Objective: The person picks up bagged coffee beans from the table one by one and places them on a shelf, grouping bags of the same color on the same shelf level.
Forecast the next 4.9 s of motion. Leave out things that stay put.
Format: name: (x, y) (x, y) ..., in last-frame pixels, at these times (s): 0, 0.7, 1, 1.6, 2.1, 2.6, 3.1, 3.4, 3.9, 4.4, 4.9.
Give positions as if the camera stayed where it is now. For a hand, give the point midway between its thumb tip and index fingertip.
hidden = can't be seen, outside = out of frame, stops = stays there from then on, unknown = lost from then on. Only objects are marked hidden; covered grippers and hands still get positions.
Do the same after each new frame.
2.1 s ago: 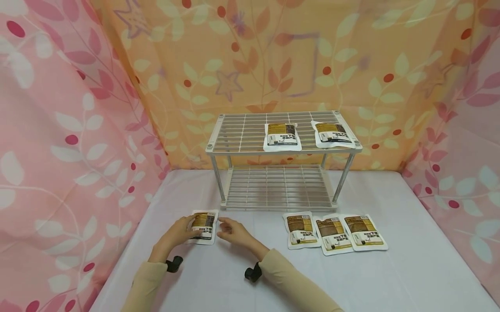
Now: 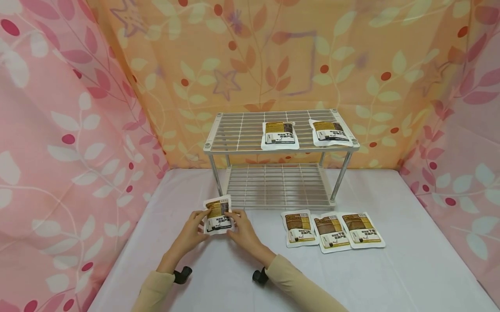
white coffee bag with yellow and black label: (218, 214) (222, 209) (224, 205) (226, 196) (226, 189) (227, 180) (228, 173) (229, 169) (228, 161) (227, 152) (229, 145)
left hand: (207, 224) (213, 217) (214, 214) (215, 209) (216, 201) (216, 194) (217, 189) (217, 187) (215, 180) (216, 172) (216, 163)
right hand: (224, 223) (230, 218) (232, 216) (232, 208) (234, 200) (235, 193) (236, 187) (236, 185) (234, 178) (234, 169) (234, 160)

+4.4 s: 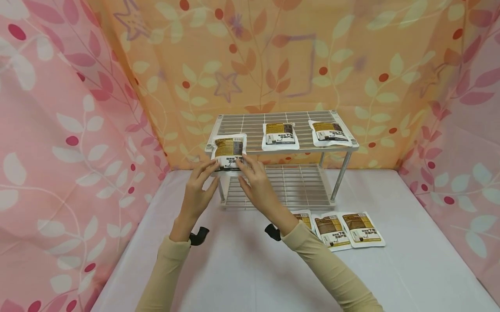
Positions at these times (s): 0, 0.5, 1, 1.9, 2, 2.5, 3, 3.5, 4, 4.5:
white coffee bag with yellow and black label: (229, 153) (230, 145) (231, 140) (232, 137) stops
left hand: (218, 172) (218, 163) (218, 155) (218, 147) (219, 147) (219, 147) (219, 148) (224, 159) (233, 168) (242, 174)
right hand: (235, 169) (235, 160) (235, 153) (235, 146) (236, 146) (237, 145) (236, 150) (239, 160) (249, 167) (263, 175)

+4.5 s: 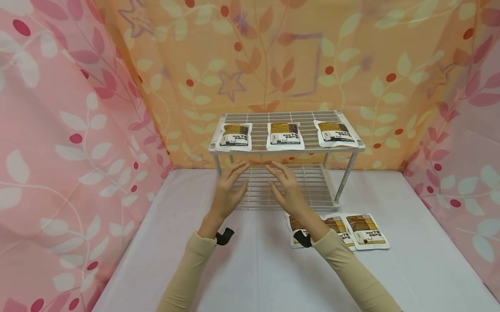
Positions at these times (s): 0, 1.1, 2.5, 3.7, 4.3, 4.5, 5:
white coffee bag with brown and yellow label: (300, 231) (300, 231) (300, 231) (301, 226) (296, 224) stops
left hand: (246, 174) (266, 190) (289, 222) (294, 229) (290, 231) stops
right hand: (268, 175) (296, 187) (306, 212) (304, 229) (298, 231) stops

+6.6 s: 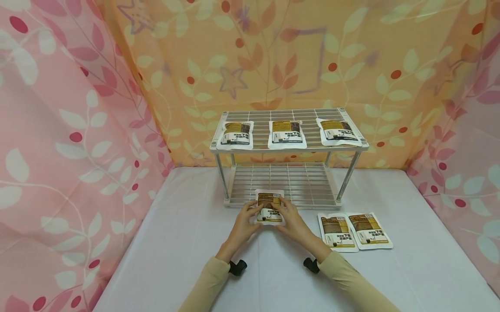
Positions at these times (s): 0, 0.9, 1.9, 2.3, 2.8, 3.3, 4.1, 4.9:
white coffee bag with brown and yellow label: (270, 207) (259, 201) (249, 193) (248, 191) stops
left hand: (261, 215) (250, 209) (242, 201) (241, 199) (240, 198) (241, 197) (251, 199) (270, 203)
right hand: (273, 216) (262, 208) (253, 203) (252, 201) (251, 199) (251, 198) (256, 197) (270, 202)

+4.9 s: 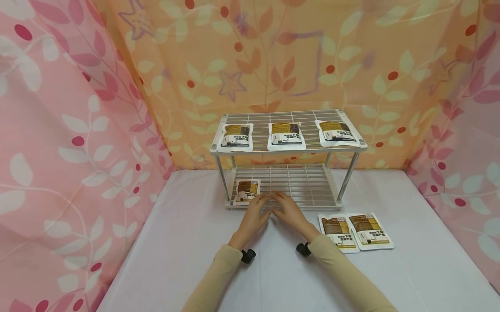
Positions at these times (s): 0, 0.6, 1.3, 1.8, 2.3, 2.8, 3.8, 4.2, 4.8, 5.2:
left hand: (270, 205) (281, 212) (290, 220) (298, 225) (307, 229) (314, 233) (325, 236) (326, 237) (323, 238) (319, 238)
right hand: (270, 203) (281, 206) (293, 212) (301, 214) (312, 218) (325, 221) (337, 231) (335, 232) (331, 236) (330, 237)

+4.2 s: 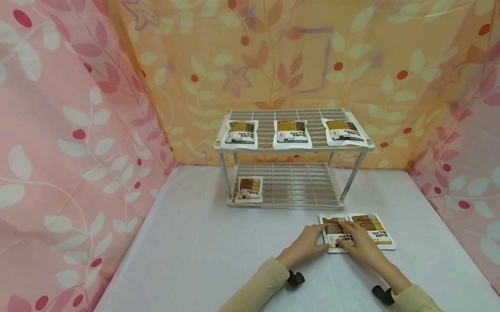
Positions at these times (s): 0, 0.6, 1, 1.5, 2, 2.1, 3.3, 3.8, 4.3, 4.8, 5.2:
white coffee bag with brown and yellow label: (337, 233) (334, 233) (331, 232) (326, 228) (317, 221) (314, 220) (294, 207) (290, 202) (287, 198) (286, 194) (285, 192)
left hand: (329, 236) (326, 237) (322, 237) (317, 233) (309, 229) (305, 227) (285, 215) (280, 211) (279, 206) (278, 201) (278, 200)
right hand: (338, 232) (334, 236) (333, 237) (329, 233) (321, 231) (319, 229) (298, 216) (294, 211) (291, 206) (289, 202) (289, 199)

